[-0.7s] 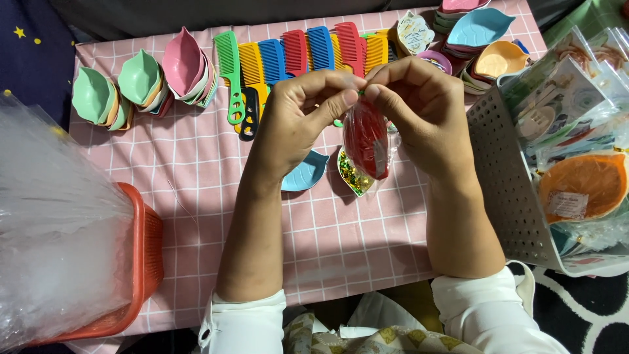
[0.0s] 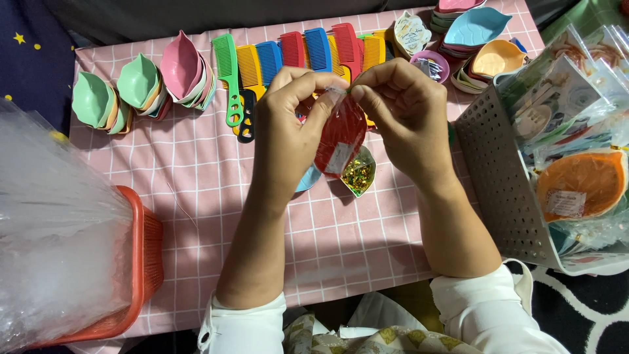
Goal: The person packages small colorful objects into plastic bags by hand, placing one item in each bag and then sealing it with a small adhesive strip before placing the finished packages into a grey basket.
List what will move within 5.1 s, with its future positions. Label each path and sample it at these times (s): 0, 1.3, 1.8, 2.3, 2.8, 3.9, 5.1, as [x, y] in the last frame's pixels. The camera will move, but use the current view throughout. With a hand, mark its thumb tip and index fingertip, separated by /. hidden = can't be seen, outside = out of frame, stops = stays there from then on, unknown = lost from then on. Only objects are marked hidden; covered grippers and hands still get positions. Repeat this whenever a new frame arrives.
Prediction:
red leaf-shaped dish in clear plastic bag: [340, 135] [354, 109] [361, 118] [359, 128] [360, 129] [371, 146] [379, 122]
green metallic twist tie: [349, 90] [369, 92] [367, 95] [365, 98] [362, 104] hidden hidden
left hand: [336, 91]/[345, 83] [353, 93]/[362, 89] [369, 101]/[370, 91] [357, 90]/[338, 73] [356, 85]/[330, 63] [357, 92]/[358, 87] [342, 89]/[344, 92]
right hand: [354, 90]/[359, 92] [379, 88]/[376, 86] [379, 94]/[378, 88] [371, 98]/[361, 93] [374, 97]/[360, 88] [358, 107]/[359, 98] [350, 104]/[367, 99]

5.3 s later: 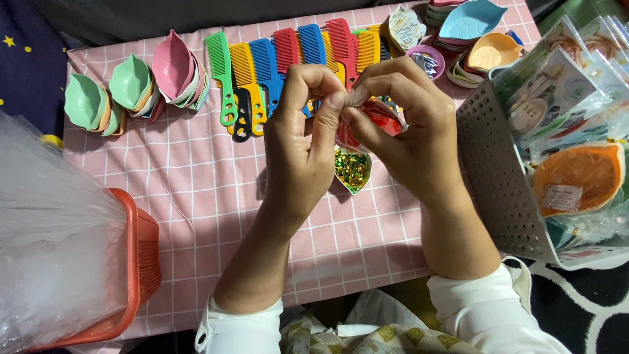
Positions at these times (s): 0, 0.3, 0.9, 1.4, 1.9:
red leaf-shaped dish in clear plastic bag: [370, 123] [364, 140] [351, 144] [360, 143] [360, 139]
left hand: [337, 92]/[339, 95] [341, 93]/[344, 93] [341, 90]/[342, 96] [341, 87]/[334, 99] [341, 94]/[330, 105]
right hand: [344, 106]/[354, 99] [348, 109]/[349, 105] [347, 100]/[345, 101] [354, 102]/[355, 100] [355, 95]/[357, 94]

